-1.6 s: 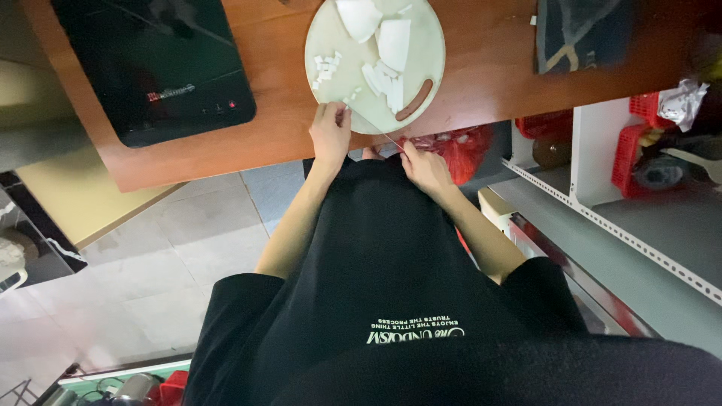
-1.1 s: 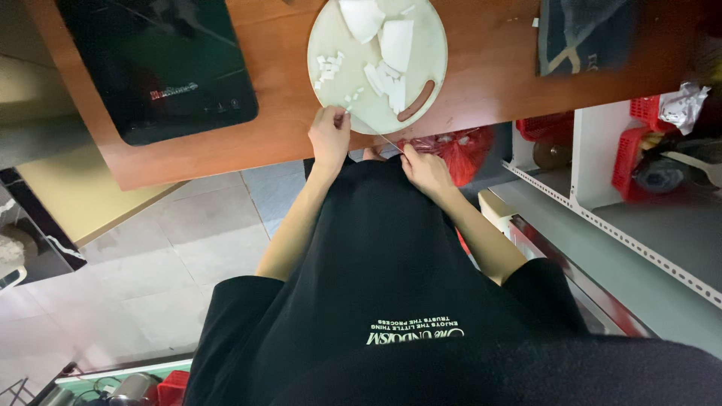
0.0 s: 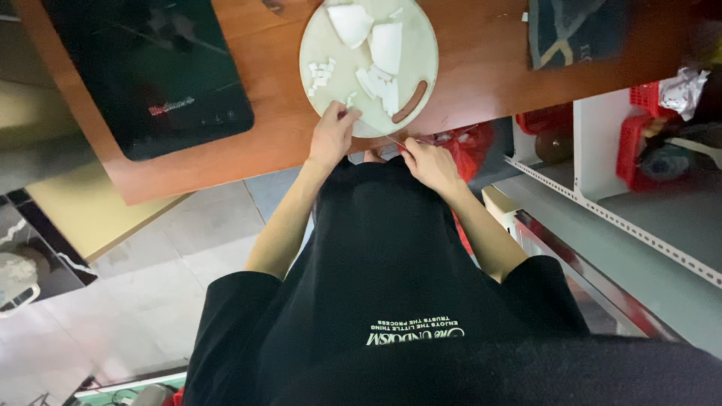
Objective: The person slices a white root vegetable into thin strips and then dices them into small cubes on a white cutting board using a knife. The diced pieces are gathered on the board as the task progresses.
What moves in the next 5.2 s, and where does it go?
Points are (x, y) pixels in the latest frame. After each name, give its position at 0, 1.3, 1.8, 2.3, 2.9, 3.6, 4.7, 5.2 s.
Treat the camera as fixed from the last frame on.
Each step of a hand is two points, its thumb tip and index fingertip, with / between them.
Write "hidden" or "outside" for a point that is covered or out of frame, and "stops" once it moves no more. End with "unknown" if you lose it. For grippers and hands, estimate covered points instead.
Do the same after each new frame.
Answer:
kitchen knife with black handle: (386, 135) (412, 123) (407, 120) (408, 120) (408, 121) (392, 133) (387, 136) (384, 135)
white radish strips: (367, 82) (364, 88) (361, 112) (362, 114) (363, 114) (363, 110) (359, 113) (358, 113)
left hand: (349, 118)/(355, 114) (367, 93)/(367, 87) (362, 116)/(361, 111) (364, 117)/(362, 114) (367, 117)/(365, 109) (365, 112)/(362, 106) (361, 116)/(357, 109) (360, 120)/(353, 111)
right hand: (404, 154)/(410, 151) (424, 155)/(431, 153) (419, 152)/(424, 149) (419, 151)/(422, 146) (419, 152)/(423, 148) (405, 161)/(412, 155) stops

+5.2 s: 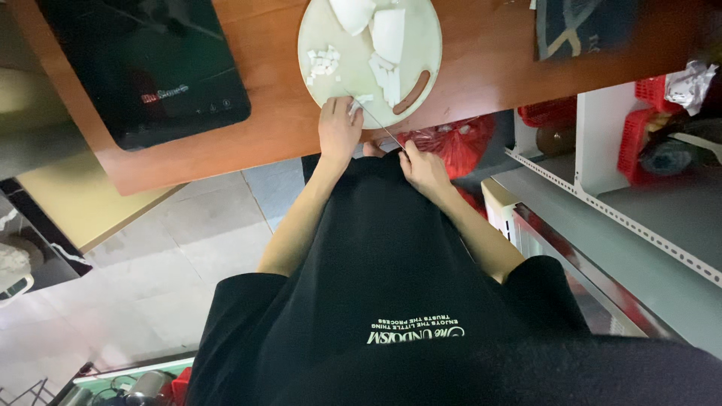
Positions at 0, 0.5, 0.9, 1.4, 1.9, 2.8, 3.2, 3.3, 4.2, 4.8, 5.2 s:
kitchen knife with black handle: (384, 127) (378, 122) (380, 118) (375, 127) (375, 130) (405, 129) (431, 120) (431, 120) (424, 117) (415, 109) (406, 104)
bunch of white radish strips: (389, 86) (389, 86) (389, 86) (389, 86) (389, 86) (389, 86) (389, 86) (389, 86) (386, 83) (359, 91) (358, 93)
left hand: (358, 111)/(351, 102) (356, 110)/(350, 104) (356, 110)/(352, 97) (353, 115)/(347, 110) (352, 118)/(344, 113) (345, 99)/(353, 96) (365, 73)/(361, 71) (356, 63)/(353, 61) (382, 93)/(385, 84) (360, 99)/(355, 88) (357, 103)/(352, 92)
right hand: (401, 155)/(408, 151) (397, 154)/(403, 145) (400, 151)/(408, 147) (394, 153)/(400, 147) (394, 155)/(401, 148) (430, 157)/(437, 152) (444, 154)/(454, 161) (442, 155)/(453, 160) (432, 153)/(439, 153) (419, 145)/(429, 141) (411, 136)/(415, 132)

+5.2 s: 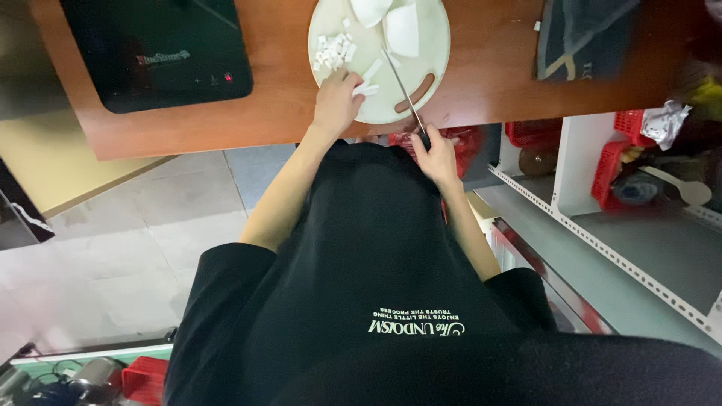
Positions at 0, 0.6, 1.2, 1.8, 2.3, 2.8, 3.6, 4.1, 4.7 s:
kitchen knife with black handle: (410, 104) (428, 79) (431, 76) (428, 83) (424, 84) (426, 89) (413, 103) (391, 122) (387, 124)
right hand: (411, 136)/(415, 133) (425, 119)/(429, 116) (423, 117)/(427, 114) (421, 123)/(424, 121) (418, 123)/(422, 122) (419, 126)/(424, 128) (422, 131)/(427, 130) (406, 153)/(411, 149) (402, 155)/(407, 151)

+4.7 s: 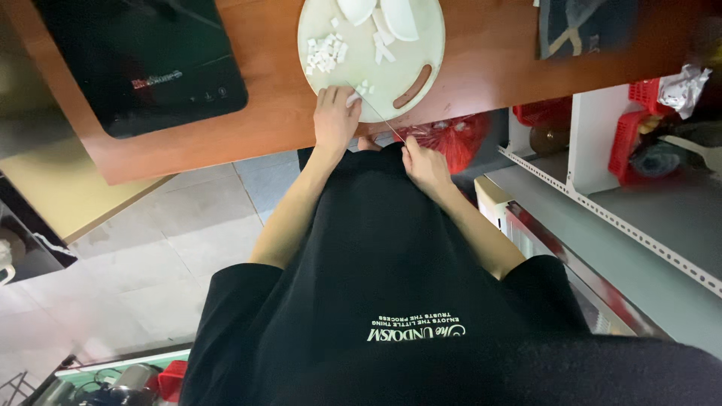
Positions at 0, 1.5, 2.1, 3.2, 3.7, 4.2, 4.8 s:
kitchen knife with black handle: (385, 121) (374, 119) (374, 123) (442, 120) (432, 108) (424, 105) (410, 106)
white radish strips: (382, 51) (382, 51) (382, 51) (382, 51) (372, 45) (373, 67) (374, 92)
left hand: (358, 101)/(353, 93) (346, 108)/(342, 99) (340, 104)/(335, 98) (360, 51)/(373, 44) (375, 55)/(374, 39) (385, 90)/(376, 79) (371, 89)/(371, 84)
right hand: (403, 152)/(408, 146) (394, 146)/(400, 143) (393, 145)/(399, 141) (448, 152)/(452, 157) (438, 143)/(444, 144) (428, 142)/(436, 141) (417, 141)/(426, 137)

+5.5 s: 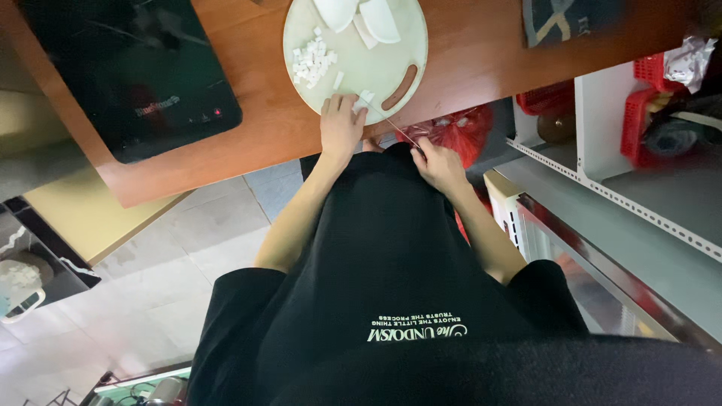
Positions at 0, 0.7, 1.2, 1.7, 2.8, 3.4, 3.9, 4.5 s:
kitchen knife with black handle: (394, 125) (388, 127) (413, 111) (417, 111) (406, 109) (396, 117) (390, 116) (381, 114)
white radish slice: (365, 32) (365, 32) (365, 32) (364, 22) (369, 87) (372, 87) (368, 90) (366, 92)
left hand: (365, 112)/(356, 99) (363, 113)/(353, 104) (378, 102)/(377, 93) (342, 50)/(373, 24) (375, 95)/(366, 84) (376, 92)/(369, 86) (371, 97)/(363, 90) (367, 105)/(357, 96)
right hand: (413, 152)/(421, 150) (411, 154)/(420, 152) (425, 146)/(432, 147) (428, 145)/(436, 149) (417, 140)/(427, 137) (412, 146)/(418, 141) (407, 145)/(415, 143) (400, 144)/(407, 141)

